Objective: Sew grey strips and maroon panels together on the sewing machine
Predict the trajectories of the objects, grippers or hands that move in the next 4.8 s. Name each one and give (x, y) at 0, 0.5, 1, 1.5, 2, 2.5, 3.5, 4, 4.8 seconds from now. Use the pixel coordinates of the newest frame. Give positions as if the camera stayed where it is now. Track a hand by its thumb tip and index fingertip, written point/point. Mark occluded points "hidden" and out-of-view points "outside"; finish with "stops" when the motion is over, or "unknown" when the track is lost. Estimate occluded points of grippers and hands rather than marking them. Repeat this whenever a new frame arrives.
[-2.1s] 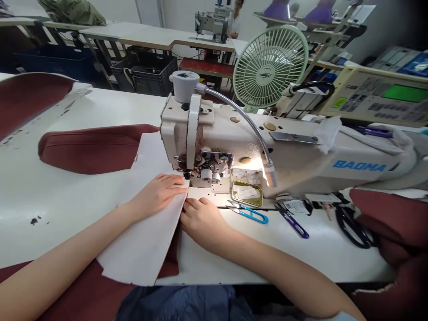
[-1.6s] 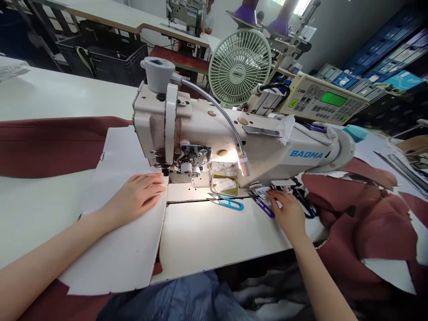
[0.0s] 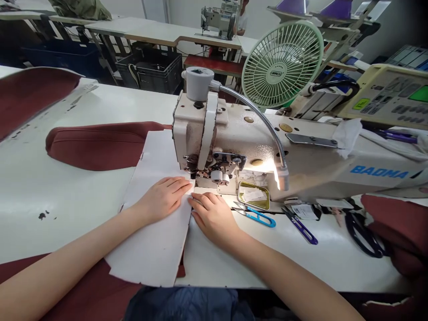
maroon cover assembly with white-backed panel and grey strips: (154, 214) (159, 194) (154, 187) (155, 178) (160, 164) (162, 152) (169, 136) (170, 137) (50, 200)
white printed label: (190, 190) (189, 184) hidden hidden hidden hidden hidden (185, 129) (185, 129)
left hand: (179, 194)/(194, 187) (183, 179)/(187, 180) (175, 239)/(189, 210) (176, 219)/(189, 210) (182, 200)/(191, 196) (184, 189)/(190, 190) (188, 174)/(186, 178) (173, 160)/(177, 152) (45, 248)/(36, 214)
right hand: (194, 211)/(189, 201) (195, 203)/(193, 192) (191, 226)/(193, 229) (189, 226)/(186, 229) (192, 218)/(186, 209) (196, 202)/(191, 198) (199, 197)/(191, 189) (198, 196)/(190, 188) (195, 198)/(188, 190)

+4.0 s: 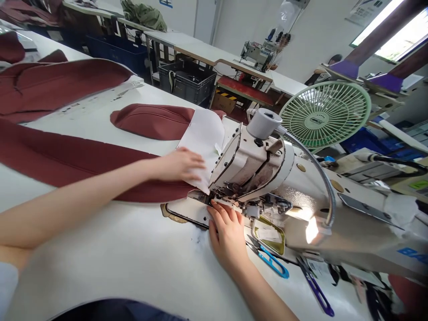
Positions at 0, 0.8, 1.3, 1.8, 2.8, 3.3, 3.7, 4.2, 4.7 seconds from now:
maroon cover assembly with white-backed panel and grey strips: (197, 150) (74, 181) (100, 146) (101, 176) (62, 190) (62, 190) (101, 175) (125, 182) (130, 181)
notched maroon panel with white backing: hidden hidden hidden hidden (133, 202) (158, 155) (171, 148) (178, 147) (175, 143)
left hand: (198, 176)/(202, 168) (61, 232)/(62, 194) (170, 161)/(168, 132) (171, 201)/(179, 185) (5, 77)/(77, 73) (144, 163)/(158, 160) (187, 176)/(192, 179) (193, 203)/(201, 208) (194, 199)/(199, 198)
right hand: (213, 219)/(208, 209) (210, 221)/(204, 210) outside (212, 307)/(206, 295) (188, 279)/(186, 267) (172, 228)/(170, 211) (170, 216)/(162, 201) (184, 240)/(172, 226) (182, 240)/(172, 227)

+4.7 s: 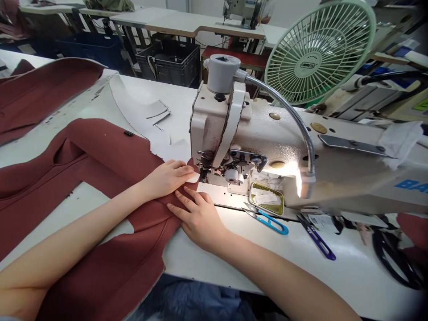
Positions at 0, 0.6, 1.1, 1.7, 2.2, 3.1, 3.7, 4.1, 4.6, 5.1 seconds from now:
maroon cover assembly with white-backed panel and grey strips: (110, 169) (114, 168) (119, 168) (123, 168) (129, 168) (133, 168) (134, 169) (120, 173) (121, 171) (132, 169)
notched maroon panel with white backing: (154, 127) (156, 127) (159, 126) (163, 125) (165, 124) (166, 127) (168, 134) (151, 159) (158, 159) (128, 201)
left hand: (186, 178)/(193, 177) (188, 177)/(195, 176) (196, 180)/(202, 178) (193, 179)/(201, 180) (199, 175)/(200, 178) (196, 175)/(200, 178) (192, 172)/(199, 174) (182, 191)/(196, 184) (189, 193)/(189, 198) (107, 195)/(102, 164)
right hand: (180, 216)/(169, 206) (180, 216)/(169, 205) (186, 218)/(175, 206) (184, 221)/(179, 206) (188, 216)/(182, 202) (193, 209)/(188, 194) (196, 204)/(191, 189) (196, 204)/(192, 190) (192, 206)/(191, 202) (191, 205)/(188, 189)

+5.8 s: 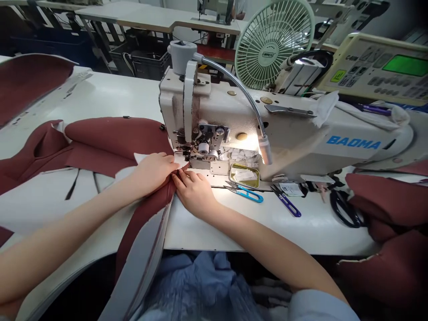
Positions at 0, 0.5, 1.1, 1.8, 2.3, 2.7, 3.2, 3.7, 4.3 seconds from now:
maroon cover assembly with white-backed panel and grey strips: (107, 155) (110, 151) (104, 152) (98, 150) (100, 150) (99, 150) (100, 148) (101, 151) (103, 153)
notched maroon panel with white backing: (77, 189) (90, 184) (84, 186) (74, 180) (75, 179) (74, 179) (74, 178) (75, 181) (82, 184)
small white tag: hidden hidden (241, 174) (186, 168) (184, 167) (185, 168) (185, 169) (184, 169) (186, 164)
left hand: (173, 170)/(176, 173) (183, 170)/(178, 175) (181, 168)/(183, 173) (186, 166)/(183, 171) (185, 164)/(180, 173) (184, 165)/(180, 173) (184, 166)/(178, 174) (177, 162)/(178, 158) (178, 164)/(178, 168)
right hand: (177, 186)/(174, 175) (183, 190)/(177, 181) (251, 177)/(248, 178) (188, 172)/(183, 171) (191, 165)/(191, 169) (187, 167)/(190, 171) (189, 168)/(192, 172) (191, 168)/(191, 170) (190, 164)/(189, 167)

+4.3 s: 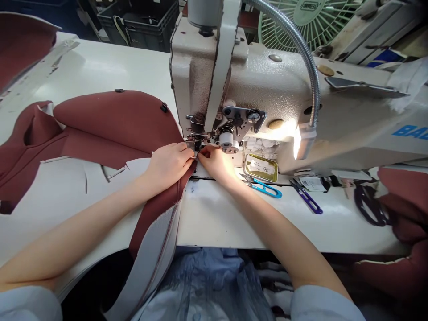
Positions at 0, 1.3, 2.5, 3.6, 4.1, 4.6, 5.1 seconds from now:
maroon cover assembly with white-backed panel and grey strips: (100, 143) (102, 140) (110, 134) (111, 130) (111, 127) (114, 123) (112, 120)
notched maroon panel with white backing: (80, 180) (79, 180) (97, 178) (109, 174) (113, 171) (115, 164) (122, 152)
left hand: (189, 156)/(188, 159) (191, 163)/(193, 164) (191, 165)/(191, 171) (192, 161)/(193, 166) (192, 159)/(193, 165) (194, 157)/(193, 162) (193, 155)/(193, 159)
right hand: (201, 155)/(200, 158) (203, 153)/(201, 155) (194, 182)/(192, 182) (210, 192)/(206, 186) (207, 191)/(201, 177) (203, 179)/(197, 168) (199, 171)/(195, 166)

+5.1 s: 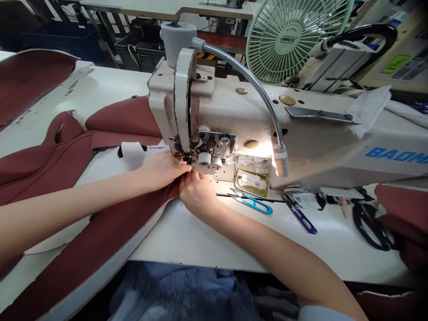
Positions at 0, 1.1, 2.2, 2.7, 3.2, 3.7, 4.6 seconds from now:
maroon cover assembly with white-backed panel and grey strips: (107, 137) (104, 138) (97, 137) (102, 137) (99, 137) (95, 136) (85, 138)
notched maroon panel with white backing: (114, 166) (114, 160) (114, 155) (117, 160) (121, 164) (126, 157) (124, 162)
right hand: (188, 184)/(185, 179) (175, 183)/(177, 172) (175, 189)/(174, 185) (153, 206)/(150, 203) (153, 216)/(152, 211) (168, 207)/(167, 206) (186, 200)/(180, 191)

